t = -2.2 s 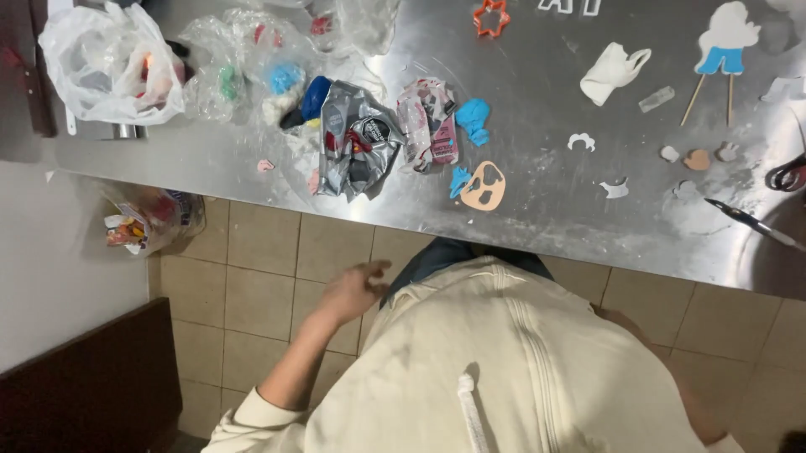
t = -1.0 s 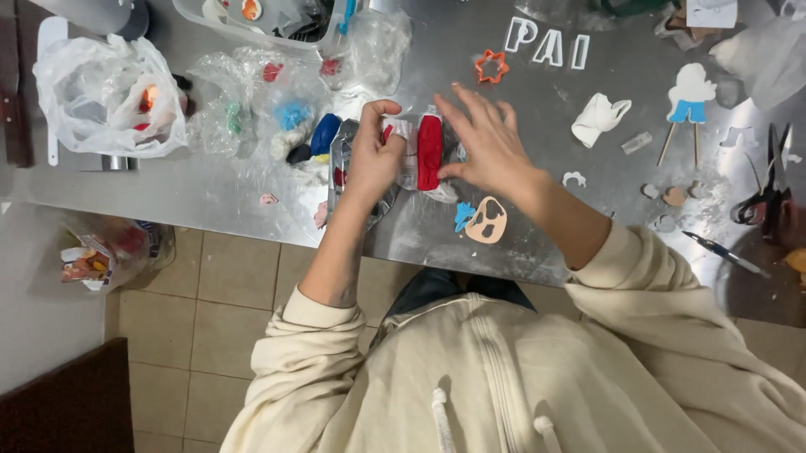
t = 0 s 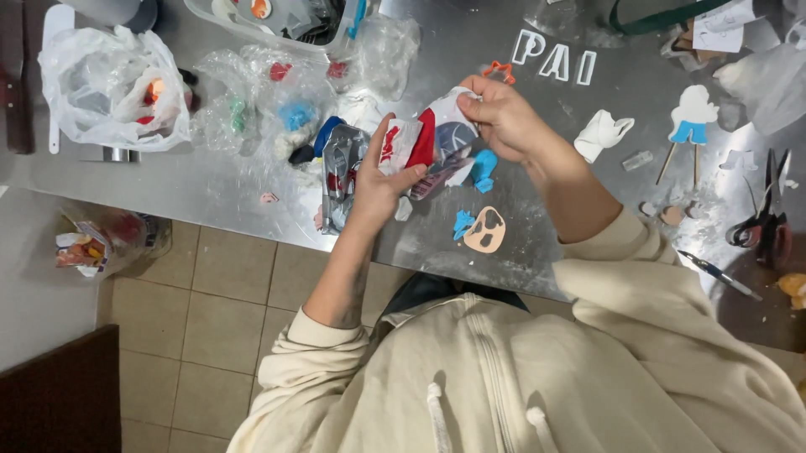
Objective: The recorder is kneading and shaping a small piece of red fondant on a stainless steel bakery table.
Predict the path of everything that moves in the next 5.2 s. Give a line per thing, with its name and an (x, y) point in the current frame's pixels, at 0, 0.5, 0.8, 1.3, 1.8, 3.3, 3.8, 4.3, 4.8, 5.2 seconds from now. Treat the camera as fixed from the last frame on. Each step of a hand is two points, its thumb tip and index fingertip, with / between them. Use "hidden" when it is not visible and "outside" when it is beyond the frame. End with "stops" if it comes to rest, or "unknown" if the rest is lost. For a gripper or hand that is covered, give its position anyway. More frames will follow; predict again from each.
pink foil packet of red fondant: (426, 142) (418, 149) (423, 163) (423, 162) (424, 159) (415, 162) (434, 164) (434, 153) (433, 141) (455, 134)
small piece of red fondant: hidden hidden hidden hidden hidden hidden (448, 119) (473, 113) (490, 138) (531, 213)
left hand: (427, 171)/(390, 116) (410, 178)/(389, 126) (414, 190)/(387, 127) (434, 192)/(408, 132) (440, 179)/(427, 153) (427, 164)/(425, 147) (438, 171)/(430, 151) (442, 168)/(416, 140) (425, 152)/(385, 104) (547, 236)/(547, 191)
right hand: (460, 100)/(456, 104) (459, 93)/(459, 102) (450, 118)/(452, 113) (427, 181)/(425, 141) (424, 167)/(430, 132) (417, 152)/(417, 128) (441, 134)/(439, 114) (480, 105)/(467, 94) (502, 126)/(489, 134) (538, 201)/(522, 205)

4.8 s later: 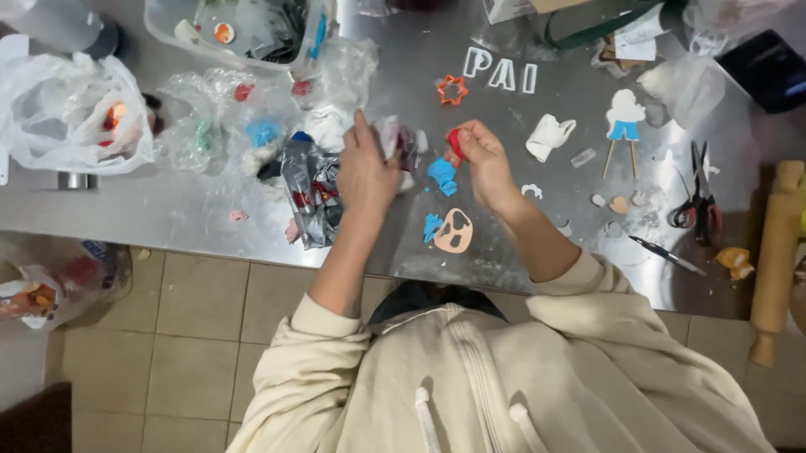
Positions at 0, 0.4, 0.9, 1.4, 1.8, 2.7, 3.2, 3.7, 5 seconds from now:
pink foil packet of red fondant: (403, 147) (438, 132) stops
small piece of red fondant: (455, 142) (495, 208) (550, 254) (561, 269) (550, 275) (561, 270) (545, 264) (564, 278) (585, 279)
left hand: (396, 157)/(357, 112) (510, 226)/(506, 184) (547, 246)/(546, 242) (552, 284)/(545, 262) (562, 289)/(541, 279) (563, 288)/(561, 261) (536, 267)/(525, 272) (567, 283)/(559, 284) (588, 282)/(591, 272)
right hand: (465, 130)/(453, 138) (501, 198)/(487, 203) (551, 267)/(559, 247) (555, 275)/(557, 273) (563, 273)/(555, 282) (557, 273)/(556, 280) (555, 283)/(562, 266) (711, 291)/(717, 280) outside

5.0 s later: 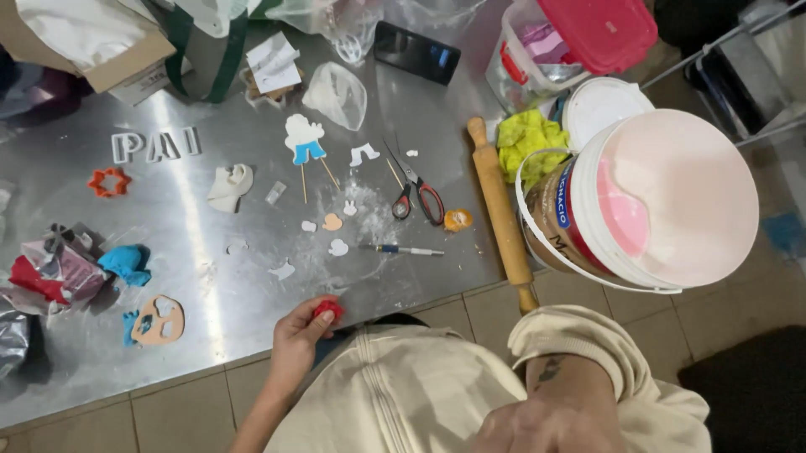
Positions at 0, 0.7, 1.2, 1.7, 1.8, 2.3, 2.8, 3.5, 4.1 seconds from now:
small piece of red fondant: (327, 311) (345, 309) (341, 309) (324, 311) (318, 315) (254, 310) (253, 312) (253, 307) (256, 304)
left hand: (328, 312)/(334, 300) (340, 314)/(343, 305) (348, 330)/(335, 295) (324, 319)/(325, 309) (319, 317)/(322, 309) (249, 310)/(252, 303) (247, 310)/(251, 304) (248, 305)/(251, 300) (251, 304)/(254, 299)
right hand: outside (356, 327)/(348, 303) (348, 308)/(345, 300) (331, 319)/(333, 308) (325, 332)/(325, 306) outside/(378, 410) outside outside outside

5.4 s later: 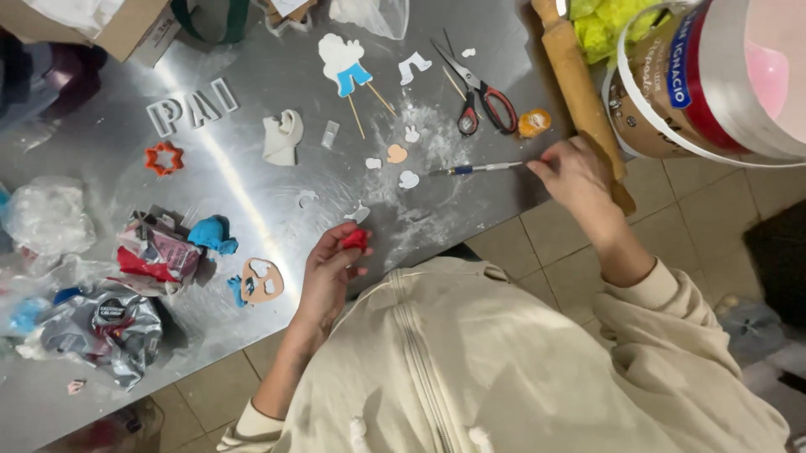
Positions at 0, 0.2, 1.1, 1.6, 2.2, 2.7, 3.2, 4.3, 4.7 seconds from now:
small piece of red fondant: (355, 239) (363, 236) (367, 249) (366, 258) (359, 256) (365, 259) (354, 245) (309, 230) (309, 232)
left hand: (355, 250)/(355, 226) (366, 251)/(364, 222) (364, 247)/(373, 248) (367, 272)/(358, 246) (361, 260)/(364, 258) (351, 262)/(361, 248) (351, 252)/(355, 231) (310, 232)/(314, 232) (309, 233)/(314, 232)
right hand: (531, 167)/(548, 161) (539, 170)/(551, 160) (369, 259)/(376, 242) (373, 258)/(379, 253) (365, 268)/(358, 251) (367, 257)/(365, 250) (357, 239)/(347, 224) outside outside

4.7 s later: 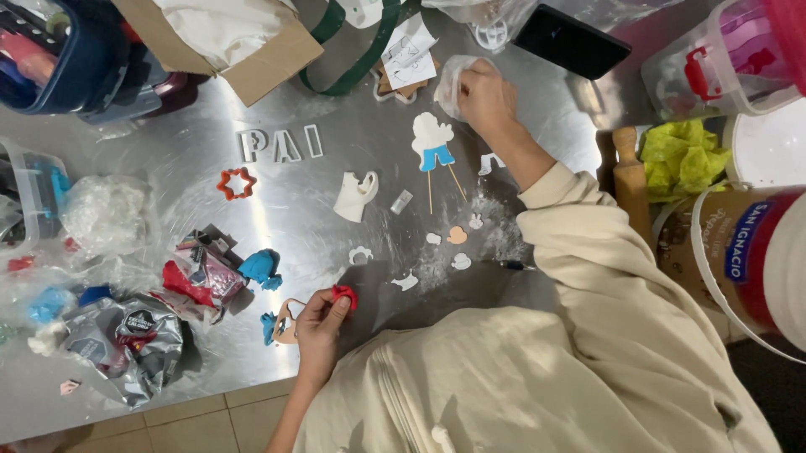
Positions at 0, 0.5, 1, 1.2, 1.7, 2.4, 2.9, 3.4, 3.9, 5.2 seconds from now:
small piece of red fondant: (344, 297) (345, 297) (352, 295) (360, 287) (352, 301) (363, 314) (365, 320) (369, 316) (363, 313) (370, 317)
left hand: (344, 299)/(348, 297) (344, 299)/(348, 298) (345, 293)/(352, 281) (348, 290)/(358, 276) (350, 309)/(358, 287) (368, 325)/(372, 299) (360, 320)/(366, 313) (363, 324)/(367, 308) (368, 316)/(374, 293) (383, 333)/(363, 326)
right hand: (460, 89)/(457, 84) (462, 82)/(462, 78) (474, 99)/(480, 93) (421, 195)/(420, 188) (362, 303)/(352, 296) (377, 314)/(366, 314) (368, 336)/(371, 318) (373, 320)/(373, 309) (366, 316)/(355, 307) (371, 326)/(386, 310)

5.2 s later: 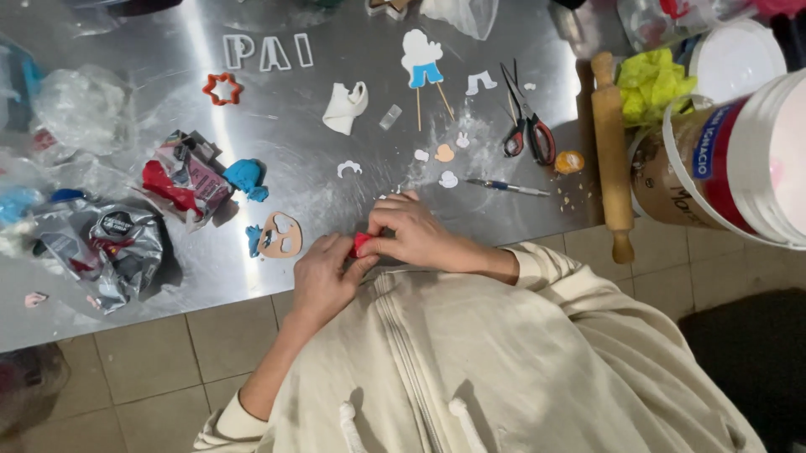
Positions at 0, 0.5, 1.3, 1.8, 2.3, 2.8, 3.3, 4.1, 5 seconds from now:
small piece of red fondant: (363, 243) (366, 251) (374, 246) (371, 244) (371, 252) (366, 244) (365, 240) (374, 255) (365, 250)
left hand: (375, 258)/(356, 252) (364, 258)/(369, 267) (370, 252)/(368, 254) (379, 261)/(361, 231) (365, 254)/(359, 255) (359, 256)/(364, 240) (364, 251)/(372, 239) (359, 251)/(377, 259) (363, 252)/(372, 257)
right hand: (363, 251)/(379, 237) (375, 259)/(368, 246) (378, 255)/(371, 237) (376, 242)/(384, 238) (387, 259)/(379, 249) (374, 252)/(368, 235) (370, 242)/(368, 235) (375, 258)/(365, 244) (378, 267)/(362, 239)

